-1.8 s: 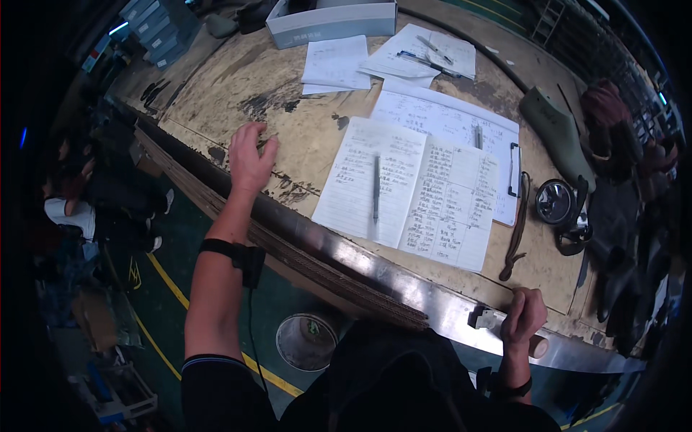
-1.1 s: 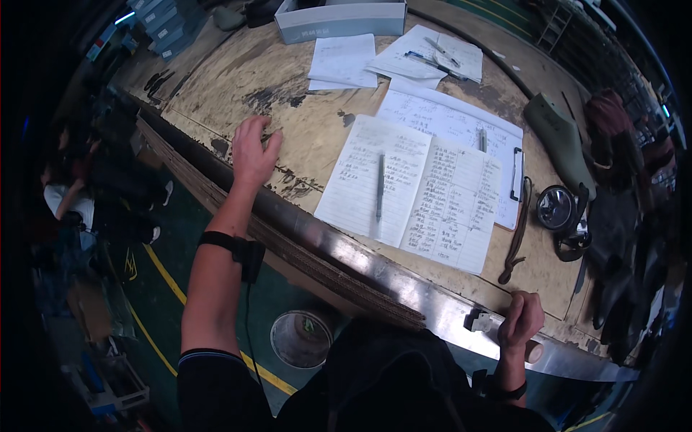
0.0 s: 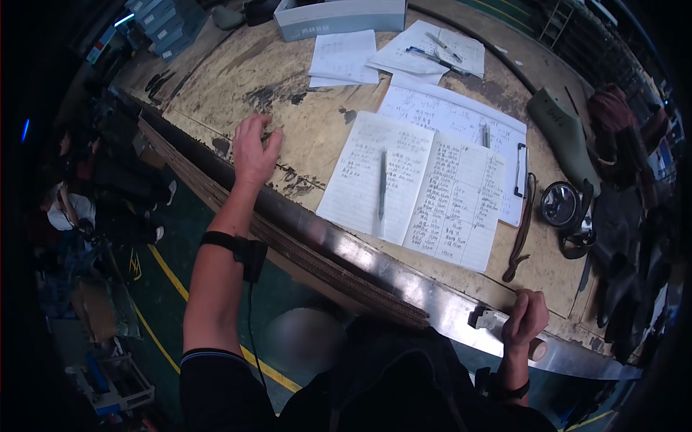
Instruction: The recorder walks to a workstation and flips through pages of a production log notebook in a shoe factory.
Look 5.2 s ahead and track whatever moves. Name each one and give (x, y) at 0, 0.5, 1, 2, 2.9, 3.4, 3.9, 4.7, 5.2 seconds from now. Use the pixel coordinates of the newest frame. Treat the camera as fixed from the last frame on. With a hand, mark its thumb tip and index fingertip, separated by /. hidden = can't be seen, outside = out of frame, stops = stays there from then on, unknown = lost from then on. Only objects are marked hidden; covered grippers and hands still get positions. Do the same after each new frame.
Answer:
right hand: (522, 294)/(519, 295) (522, 294)/(519, 295) (522, 293)/(519, 295) (521, 294)/(518, 296) (521, 294)/(517, 296) (520, 293)/(518, 296) (522, 294)/(518, 296) (373, 272)/(374, 239) (358, 257)/(361, 224)

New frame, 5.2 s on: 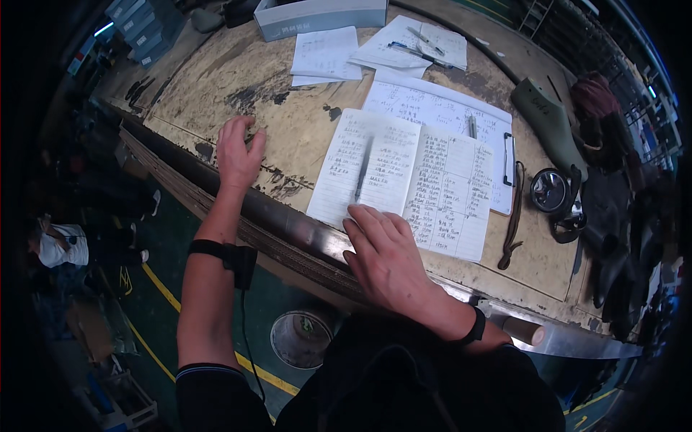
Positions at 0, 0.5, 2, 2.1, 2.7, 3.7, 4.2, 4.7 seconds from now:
right hand: (352, 255)/(352, 222) (352, 256)/(352, 221) (532, 283)/(533, 278) stops

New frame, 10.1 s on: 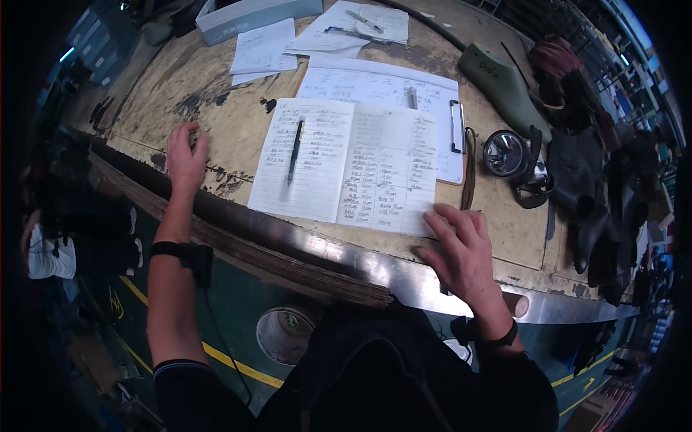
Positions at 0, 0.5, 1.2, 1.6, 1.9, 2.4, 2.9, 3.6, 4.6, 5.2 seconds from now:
right hand: (430, 246)/(436, 218) (432, 237)/(427, 223) (431, 225)/(429, 219) (394, 219)/(396, 209) (315, 220)/(308, 197) (265, 223)/(251, 196) (271, 234)/(251, 205) (274, 236)/(255, 209) (274, 240)/(260, 214) (272, 240)/(259, 215)

